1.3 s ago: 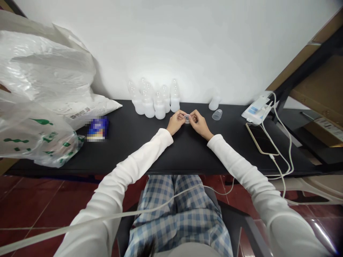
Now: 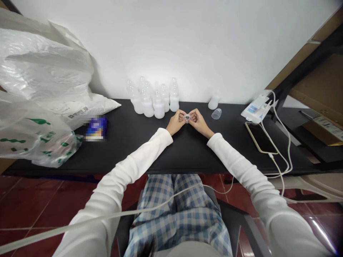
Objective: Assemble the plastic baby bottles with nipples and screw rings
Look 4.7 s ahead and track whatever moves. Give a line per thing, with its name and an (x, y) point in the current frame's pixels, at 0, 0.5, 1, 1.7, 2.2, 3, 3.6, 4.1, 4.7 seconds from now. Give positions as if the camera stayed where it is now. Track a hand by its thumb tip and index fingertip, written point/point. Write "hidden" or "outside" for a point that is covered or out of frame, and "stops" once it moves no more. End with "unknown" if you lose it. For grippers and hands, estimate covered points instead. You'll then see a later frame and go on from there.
clear nipple with screw ring: (187, 118) (187, 117) (188, 118) (207, 106) (223, 105) (198, 115) (192, 118) (195, 115) (195, 120)
translucent white baby bottle body: (214, 101) (214, 101) (214, 101) (214, 101) (213, 101) (183, 116) (179, 119) (181, 116) (180, 119)
left hand: (186, 120)/(185, 116) (188, 118)/(186, 116) (188, 116)/(185, 116) (195, 110)/(197, 101) (214, 107)/(211, 101) (183, 119)/(179, 112) (174, 108)/(176, 118) (181, 118)/(177, 115) (181, 117)/(178, 117)
right hand: (185, 119)/(190, 116) (185, 116)/(191, 116) (186, 115)/(190, 115) (204, 107)/(208, 105) (221, 101)/(222, 101) (197, 118)/(200, 114) (195, 120)/(193, 122) (197, 116)/(195, 115) (191, 125)/(191, 117)

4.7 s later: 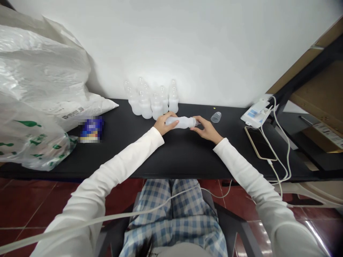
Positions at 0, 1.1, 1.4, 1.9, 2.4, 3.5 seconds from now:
left hand: (180, 121)/(177, 119) (179, 119)/(175, 119) (180, 120)/(176, 116) (175, 114)/(177, 126) (178, 116)/(174, 120) (177, 113)/(176, 128)
right hand: (190, 128)/(190, 120) (189, 130)/(187, 117) (189, 127)/(190, 113) (194, 127)/(188, 127) (189, 130)/(190, 118) (190, 129)/(185, 126)

